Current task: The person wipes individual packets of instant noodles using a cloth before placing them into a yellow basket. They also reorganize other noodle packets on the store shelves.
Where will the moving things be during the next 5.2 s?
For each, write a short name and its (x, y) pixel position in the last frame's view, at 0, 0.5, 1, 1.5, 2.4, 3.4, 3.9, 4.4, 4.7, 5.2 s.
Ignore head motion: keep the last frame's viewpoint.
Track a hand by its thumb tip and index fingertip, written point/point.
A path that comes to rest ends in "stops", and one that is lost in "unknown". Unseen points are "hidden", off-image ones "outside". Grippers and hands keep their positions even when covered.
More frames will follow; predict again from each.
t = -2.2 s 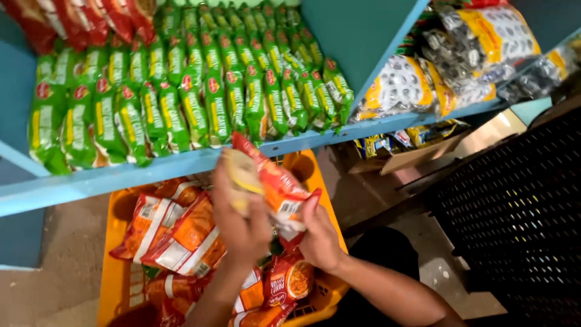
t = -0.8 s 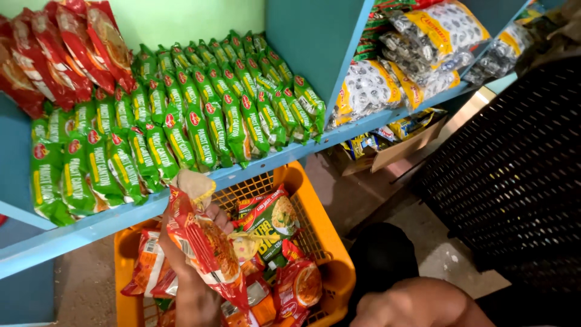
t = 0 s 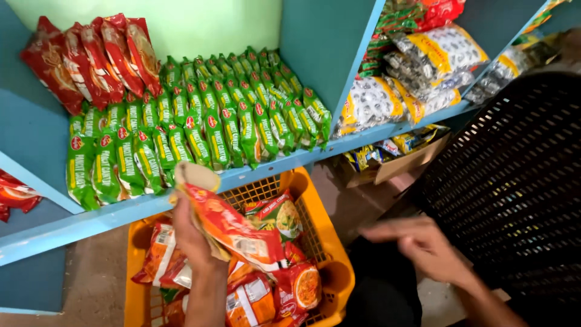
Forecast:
yellow-beige wiping cloth: (197, 180) (249, 182) (230, 187) (248, 194) (234, 197) (285, 216) (253, 202) (276, 205) (304, 204) (288, 202)
red-orange instant noodle packet: (231, 227) (281, 214) (269, 211) (270, 222) (260, 228) (273, 200) (282, 199) (278, 211) (265, 204) (287, 192)
left hand: (178, 199)/(194, 188) (270, 201)/(239, 172) (246, 199)/(214, 178) (260, 206)/(226, 181) (249, 209)/(221, 186) (316, 226)/(310, 197) (244, 195)/(228, 174) (283, 221)/(271, 204) (311, 210)/(295, 190) (293, 208)/(276, 187)
right hand: (407, 243)/(374, 232) (287, 199)/(266, 214) (292, 211)/(258, 216) (286, 215)/(263, 222) (271, 235)/(258, 259) (309, 198)/(300, 197) (314, 177)/(297, 184) (288, 193)/(270, 199) (286, 198)/(270, 201) (310, 177)/(280, 178)

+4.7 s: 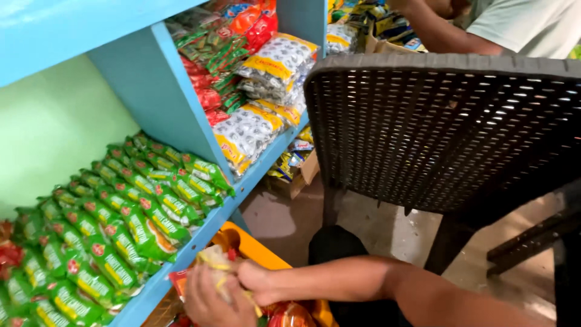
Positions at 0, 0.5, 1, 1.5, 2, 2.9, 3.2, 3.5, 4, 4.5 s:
yellow-beige wiping cloth: (221, 272) (207, 280) (203, 292) (223, 299) outside outside (205, 293) (174, 293) (193, 294) (167, 298)
red-orange instant noodle packet: (202, 282) (209, 262) (236, 284) (217, 293) (204, 309) (222, 316) (228, 283) (226, 305) (225, 293) (216, 294)
left hand: (231, 273)/(205, 265) (216, 281)/(186, 274) (205, 289)/(180, 283) (226, 304)/(197, 294) (203, 326)/outside (205, 326)/(180, 326) (218, 298)/(186, 289) (176, 292)/(157, 285) (206, 296)/(181, 287) (185, 301)/(158, 295)
right hand: (221, 261)/(206, 275) (223, 233)/(195, 254) (226, 253)/(209, 273) (230, 261)/(210, 284) (213, 286)/(196, 314) (225, 294)/(216, 313) (235, 274)/(217, 291) (233, 290)/(220, 307) (231, 284)/(215, 298) (228, 266)/(201, 282)

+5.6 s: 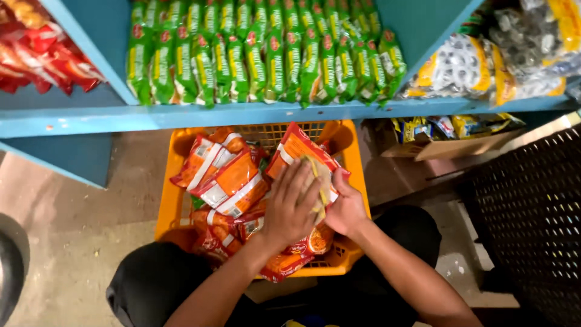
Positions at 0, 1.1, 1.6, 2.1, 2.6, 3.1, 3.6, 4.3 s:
yellow-beige wiping cloth: (316, 184) (276, 159) (284, 162) (237, 152) (294, 186) stops
red-orange instant noodle packet: (304, 163) (301, 188) (305, 166) (309, 164) (314, 168) (305, 150) (275, 137) (329, 157)
left hand: (318, 201)/(319, 175) (273, 169)/(265, 140) (312, 197)/(312, 169) (233, 156)/(221, 141) (280, 165)/(276, 136) (296, 179)/(291, 146) (276, 160)/(274, 136) (266, 158)/(264, 142)
right hand: (340, 167)/(307, 166) (331, 174)/(298, 175) (328, 177)/(307, 171) (348, 155)/(309, 149) (347, 158)/(306, 153) (386, 143)/(326, 146) (287, 188)/(280, 155) (352, 143)/(340, 136)

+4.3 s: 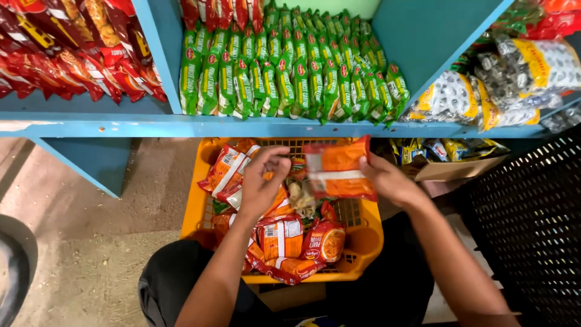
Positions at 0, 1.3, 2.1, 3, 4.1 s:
yellow-beige wiping cloth: (300, 198) (300, 198) (300, 198) (300, 198) (231, 140)
red-orange instant noodle packet: (340, 170) outside outside hidden hidden
left hand: (290, 164)/(288, 151) (253, 46)/(240, 32) outside (328, 183)/(319, 149) (203, 121)/(206, 106)
right hand: (362, 158)/(350, 152) (259, 9)/outside (267, 11)/outside (334, 178)/(331, 171) (282, 191)/(285, 176)

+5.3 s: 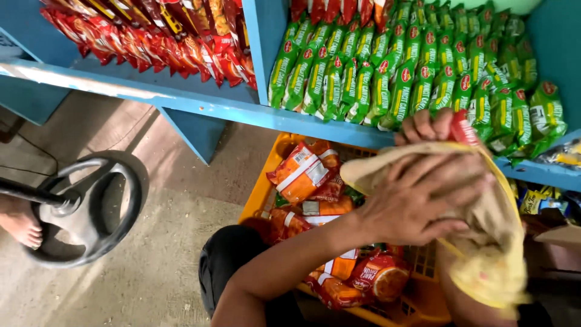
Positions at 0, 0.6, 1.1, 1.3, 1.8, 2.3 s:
yellow-beige wiping cloth: (472, 213) (427, 195) (403, 166) (391, 172) (358, 147) (345, 108)
red-orange instant noodle packet: (465, 141) (477, 186) (436, 138) (415, 158) (403, 161) (410, 144)
left hand: (468, 229)/(490, 184) (437, 224)/(421, 149) (394, 168)/(392, 133) (380, 171)/(381, 137) (358, 136)/(357, 115) (320, 107)/(319, 82)
right hand: (464, 121)/(442, 138) (509, 138)/(494, 137) (526, 120)/(503, 114) (444, 140)/(446, 122) (451, 120)/(445, 132) (475, 110)/(452, 110)

